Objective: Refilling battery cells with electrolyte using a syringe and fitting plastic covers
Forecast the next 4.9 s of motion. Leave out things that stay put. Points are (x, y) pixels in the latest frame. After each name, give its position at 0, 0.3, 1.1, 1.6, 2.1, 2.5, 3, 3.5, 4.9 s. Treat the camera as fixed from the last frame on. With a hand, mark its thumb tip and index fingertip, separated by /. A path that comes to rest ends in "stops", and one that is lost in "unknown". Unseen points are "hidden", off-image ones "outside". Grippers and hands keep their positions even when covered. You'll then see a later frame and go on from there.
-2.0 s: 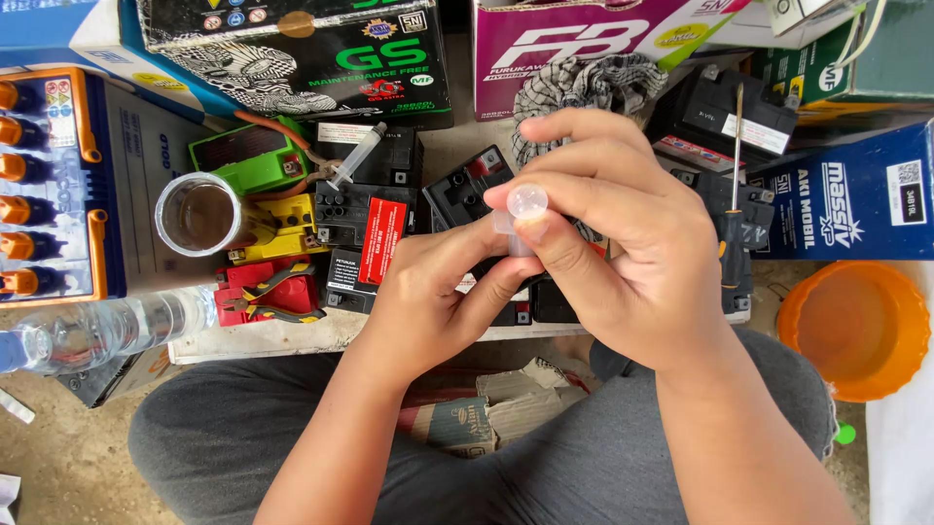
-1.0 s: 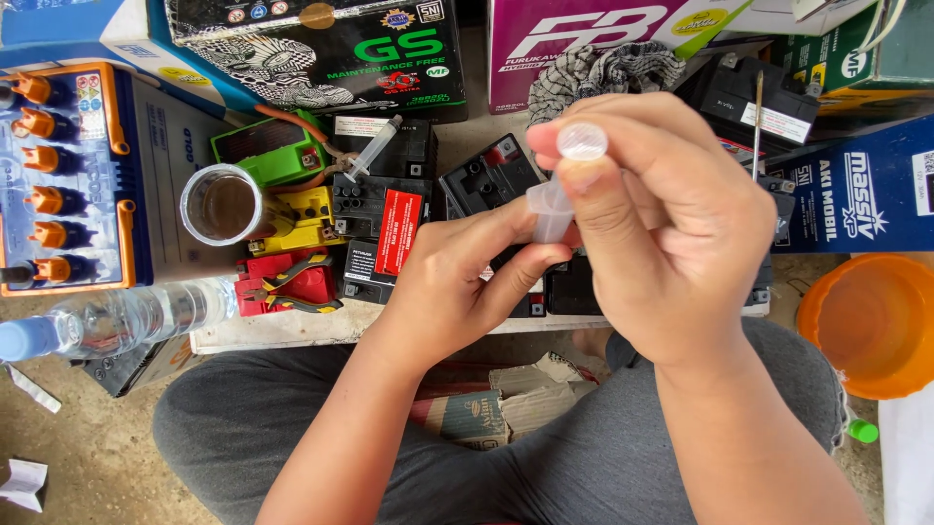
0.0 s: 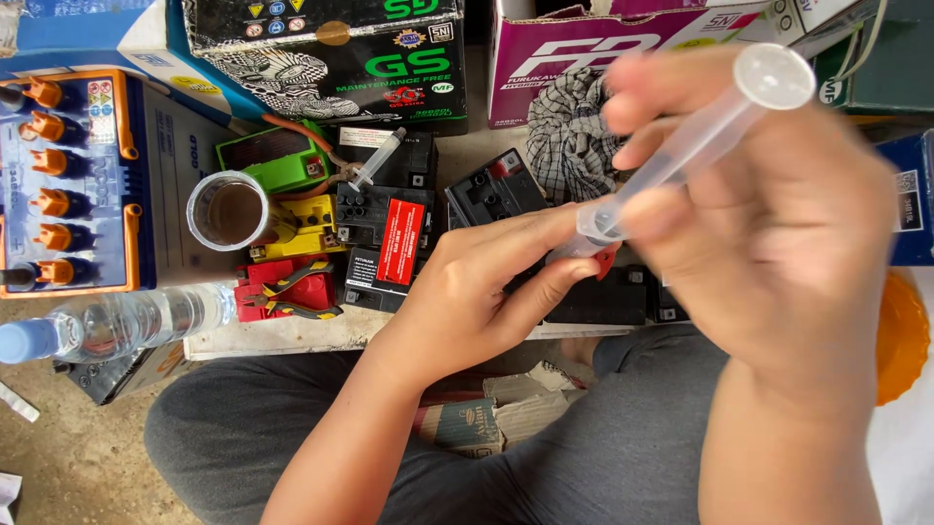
large clear syringe with green needle hub: (642, 190) (698, 173) (333, 333) (292, 335) (307, 323) (305, 306) (303, 297) (381, 268) (590, 216)
left hand: (585, 273)/(605, 219) (576, 297)/(543, 182) (268, 284)/(318, 267) (255, 285)/(311, 268) (266, 283)/(321, 268) (263, 281)/(319, 264) (268, 284)/(319, 269) (276, 365)/(364, 285) (448, 328)/(481, 329)
right hand: (643, 193)/(633, 89) (670, 176)/(656, 152) (348, 474)/(345, 312) (262, 461)/(301, 318) (312, 424)/(319, 313) (336, 380)/(328, 307) (343, 360)/(338, 311) (423, 306)/(416, 259) (616, 193)/(573, 169)

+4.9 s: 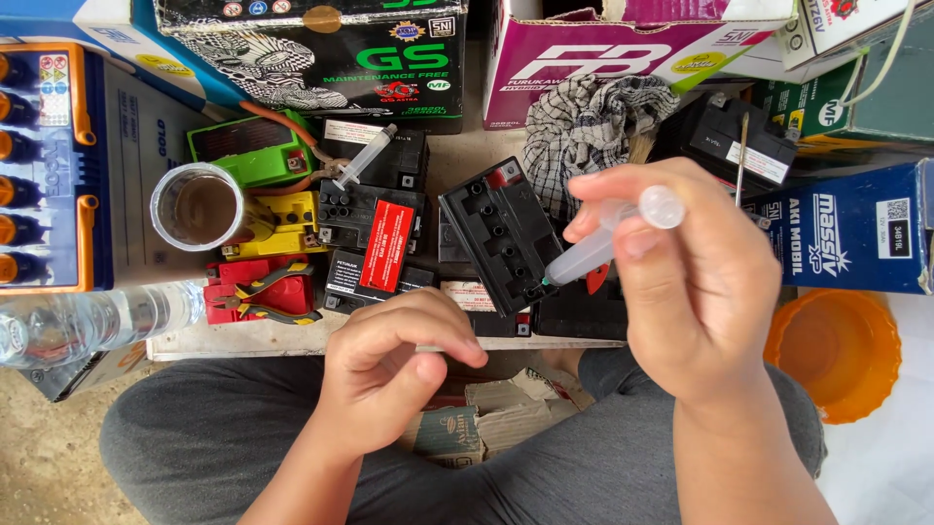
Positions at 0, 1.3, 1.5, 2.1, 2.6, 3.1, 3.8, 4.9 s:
large clear syringe with green needle hub: (601, 245) (544, 266) (550, 262) (556, 254) (575, 253) (592, 252) (622, 247) (630, 226)
left hand: (439, 359)/(474, 355) (538, 304)/(549, 272) (543, 306)/(550, 268) (542, 300)/(552, 252) (549, 303)/(562, 250) (552, 304)/(563, 255) (551, 305)/(562, 258) (464, 380)/(478, 344)
right hand: (635, 224)/(584, 191) (563, 275)/(515, 241) (565, 261)/(524, 240) (580, 246)/(543, 223) (609, 230)/(579, 202) (644, 201)/(612, 174) (747, 189)/(666, 129) (619, 225)/(619, 180)

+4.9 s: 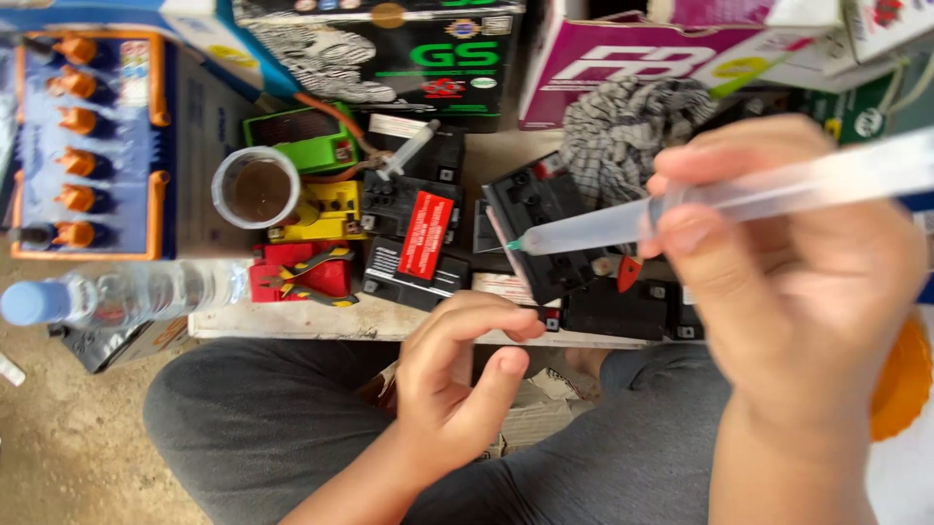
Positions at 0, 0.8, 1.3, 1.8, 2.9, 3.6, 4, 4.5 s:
large clear syringe with green needle hub: (686, 209) (327, 310) (327, 309) (330, 300) (327, 280) (748, 247) (721, 240) (650, 255)
left hand: (516, 351)/(527, 321) (289, 261)/(340, 251) (293, 260)/(347, 248) (294, 265)/(346, 251) (289, 264)/(341, 247) (495, 433)/(538, 416) (491, 360)/(521, 352) (505, 341)/(522, 320)
right hand: (678, 205)/(676, 167) (310, 453)/(320, 291) (304, 431)/(324, 294) (329, 388)/(337, 295) (339, 354)/(345, 285) (870, 232)/(798, 190) (798, 220)/(742, 185) (675, 253)/(639, 202)

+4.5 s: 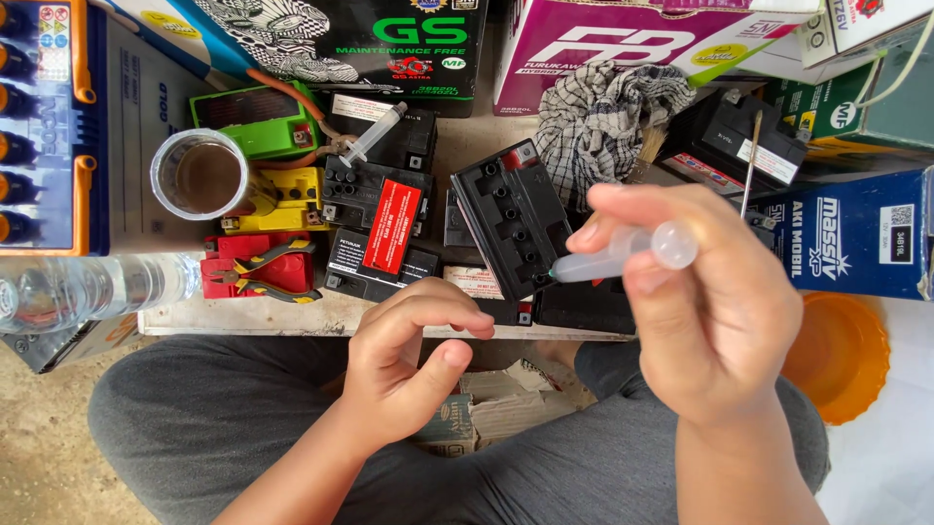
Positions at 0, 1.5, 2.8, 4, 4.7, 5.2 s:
large clear syringe with green needle hub: (616, 255) (563, 249) (570, 226) (578, 202) (598, 189) (600, 183)
left hand: (464, 346)/(484, 321) (540, 289)/(544, 243) (564, 274)/(567, 241) (566, 268)/(577, 248) (561, 266)/(582, 241) (563, 266)/(582, 240)
right hand: (641, 256)/(606, 197) (593, 252)/(545, 226) (601, 215)/(543, 203) (616, 152)/(573, 127) (688, 67)/(611, 103) (624, 108)/(604, 73)

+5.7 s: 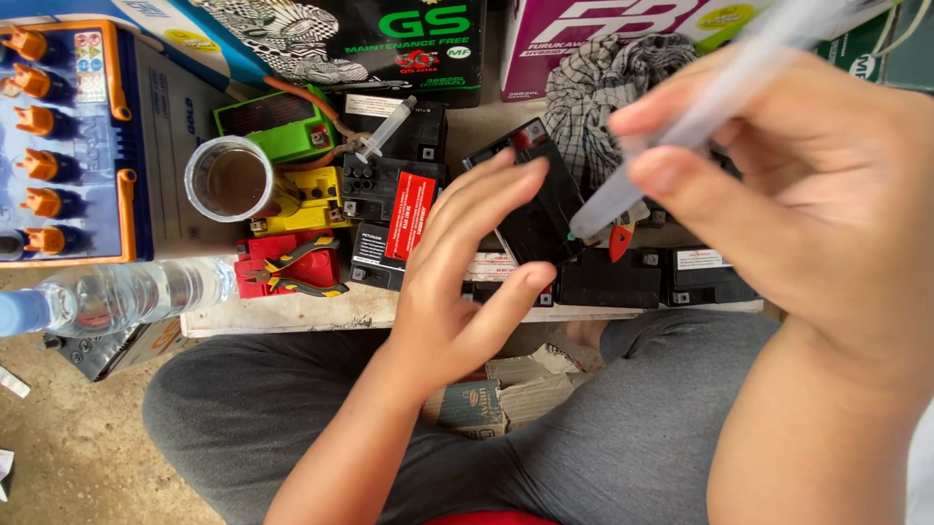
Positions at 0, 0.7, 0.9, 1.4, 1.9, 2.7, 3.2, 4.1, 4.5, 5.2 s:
large clear syringe with green needle hub: (686, 134) (394, 270) (342, 287) (294, 299) (315, 288) (302, 266) (303, 268) (703, 167) (644, 174) (591, 203)
left hand: (543, 269)/(534, 181) (304, 261)/(353, 232) (271, 256)/(322, 244) (251, 257)/(310, 248) (275, 255)/(320, 244) (268, 260)/(323, 247) (258, 273)/(319, 242) (511, 306)/(518, 276) (508, 295)/(529, 272) (509, 294)/(529, 270)
right hand: (635, 150)/(631, 116) (389, 297)/(386, 253) (358, 426)/(341, 263) (261, 426)/(317, 277) (319, 382)/(340, 270) (344, 317)/(347, 275) (352, 306)/(344, 273) (798, 141)/(775, 139) (689, 149)/(657, 140) (620, 195)/(580, 187)

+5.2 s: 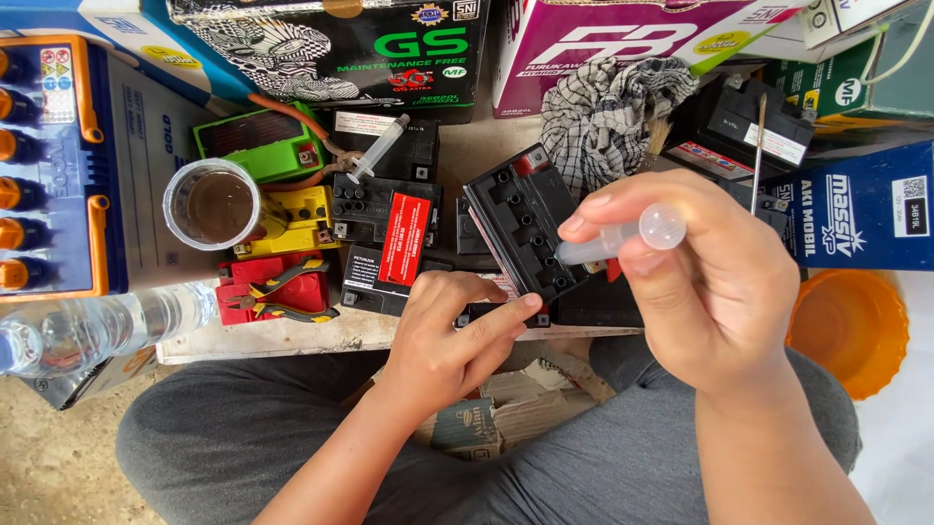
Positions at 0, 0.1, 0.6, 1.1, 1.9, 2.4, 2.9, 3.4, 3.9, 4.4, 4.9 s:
large clear syringe with green needle hub: (610, 242) (595, 252) (612, 273) (608, 242) (580, 210) (569, 197) (585, 190) (606, 189) (621, 192) (678, 175) (470, 290)
left hand: (512, 321)/(534, 298) (516, 320)/(534, 296) (522, 323)/(536, 299) (522, 301)/(530, 275) (568, 254)/(573, 192) (562, 250)/(564, 201) (569, 250)/(570, 202) (579, 257)/(586, 214) (578, 265)/(583, 212) (596, 273)/(595, 179) (356, 331)/(404, 255)
right hand: (645, 239)/(595, 222) (607, 252)/(575, 238) (621, 275)/(585, 255) (634, 243)/(585, 216) (604, 199)/(569, 182) (598, 172)/(561, 163) (631, 151)/(585, 127) (692, 107)/(606, 104) (565, 164)/(568, 121) (618, 209)/(615, 189) (414, 302)/(426, 266)

